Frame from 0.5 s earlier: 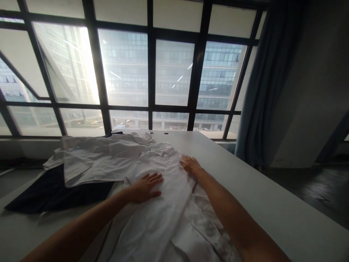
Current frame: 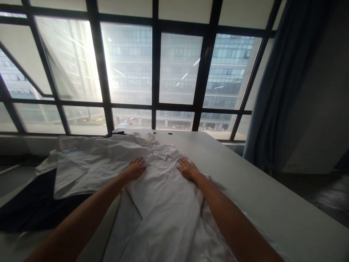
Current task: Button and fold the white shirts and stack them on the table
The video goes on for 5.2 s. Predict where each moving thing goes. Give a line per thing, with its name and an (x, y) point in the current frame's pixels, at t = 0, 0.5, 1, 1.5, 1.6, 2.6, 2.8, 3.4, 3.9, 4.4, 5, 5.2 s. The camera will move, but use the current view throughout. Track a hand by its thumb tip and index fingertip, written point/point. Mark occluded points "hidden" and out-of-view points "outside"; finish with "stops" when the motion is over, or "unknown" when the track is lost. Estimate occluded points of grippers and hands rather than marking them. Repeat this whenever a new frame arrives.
white long-sleeved shirt: (166, 193) (165, 194) (166, 191) (165, 191) (165, 190) (167, 193) (167, 194) (169, 196) (169, 190) (170, 207) (169, 209) (169, 209)
left hand: (145, 166)/(146, 160) (146, 160)/(143, 163) (145, 149)/(145, 146) (150, 149)/(149, 149) (151, 150)/(149, 151) (160, 150)/(156, 149) (160, 148)/(158, 146) (159, 159)/(155, 154) (159, 163)/(154, 157) (152, 179)/(150, 171) (132, 203)/(125, 197) (129, 214)/(119, 212)
right hand: (178, 166)/(178, 160) (187, 163)/(189, 162) (190, 162)/(192, 158) (183, 153)/(185, 155) (181, 154)/(184, 155) (179, 151)/(181, 149) (178, 151)/(179, 150) (181, 158)/(182, 155) (182, 161)/(185, 156) (181, 177)/(182, 170) (198, 189)/(198, 184) (197, 190)/(198, 185)

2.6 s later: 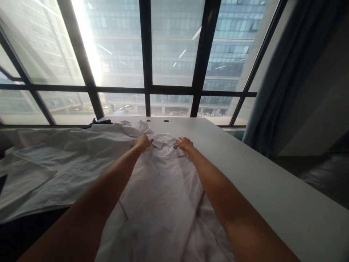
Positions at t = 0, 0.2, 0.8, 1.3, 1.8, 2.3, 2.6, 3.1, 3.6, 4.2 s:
white long-sleeved shirt: (162, 189) (162, 190) (164, 195) (164, 188) (164, 212) (163, 218) (162, 220) (182, 223) (191, 241) (193, 252)
left hand: (153, 140)/(148, 140) (153, 139)/(150, 136) (151, 153)/(146, 147) (150, 158)/(145, 150) (141, 181)/(139, 170) (113, 217)/(104, 207) (106, 236)/(94, 232) outside (190, 260)/(183, 254) outside/(196, 260)
right hand: (176, 141)/(178, 139) (174, 142)/(176, 139) (178, 151)/(179, 146) (179, 153)/(183, 147) (177, 177)/(179, 166) (199, 192)/(199, 183) (198, 193)/(199, 184) (197, 195)/(199, 184) (194, 198)/(192, 193) (172, 220)/(166, 200)

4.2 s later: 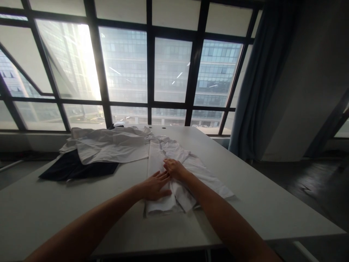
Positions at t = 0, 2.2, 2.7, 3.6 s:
white long-sleeved shirt: (172, 175) (166, 175) stops
left hand: (170, 192)/(173, 175) (158, 170)/(159, 167) (167, 187)/(170, 172) (164, 152)/(163, 154)
right hand: (164, 165)/(162, 161) (161, 192)/(166, 192) (166, 167)/(167, 159) (163, 165)/(163, 160)

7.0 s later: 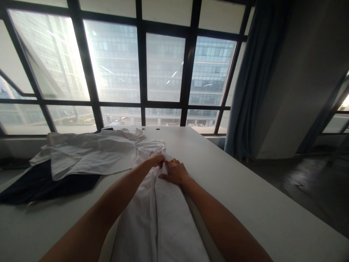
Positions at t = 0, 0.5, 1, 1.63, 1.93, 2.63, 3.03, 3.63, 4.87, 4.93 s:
white long-sleeved shirt: (156, 189) (157, 185) (157, 186) (155, 191) (155, 192) (156, 187) (158, 193) (157, 198) stops
right hand: (159, 176)/(166, 162) (158, 177)/(165, 166) (158, 176)/(165, 166) (156, 177)/(159, 166) (156, 177)/(160, 165) (156, 175)/(161, 164) (155, 170)/(163, 169) (161, 195)/(163, 191) (170, 178)/(162, 174) (169, 182)/(156, 178)

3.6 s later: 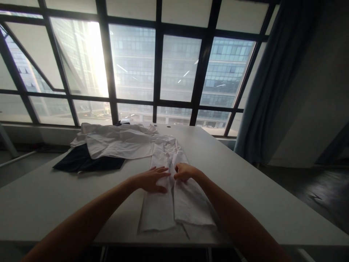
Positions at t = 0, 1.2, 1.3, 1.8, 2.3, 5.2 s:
left hand: (166, 191)/(171, 177) (185, 222)/(194, 222) (184, 223)/(195, 221) (178, 167)/(178, 169) (172, 154)/(172, 155) (154, 145)/(155, 146)
right hand: (175, 179)/(176, 176) (182, 167)/(175, 163) (182, 170)/(170, 166) (195, 161)/(197, 161) (197, 162)/(195, 161) unknown

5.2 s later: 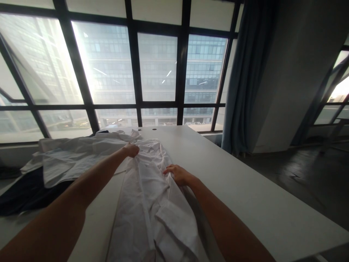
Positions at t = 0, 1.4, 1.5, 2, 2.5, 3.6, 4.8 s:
white long-sleeved shirt: (154, 188) (148, 178) (149, 178) (150, 177) (151, 177) (149, 194) (153, 190)
left hand: (135, 155)/(136, 155) (139, 150)/(139, 148) (140, 150)/(140, 145) (140, 146)/(139, 145) (146, 155)/(143, 151) (147, 180)/(148, 172) (147, 186)/(148, 176)

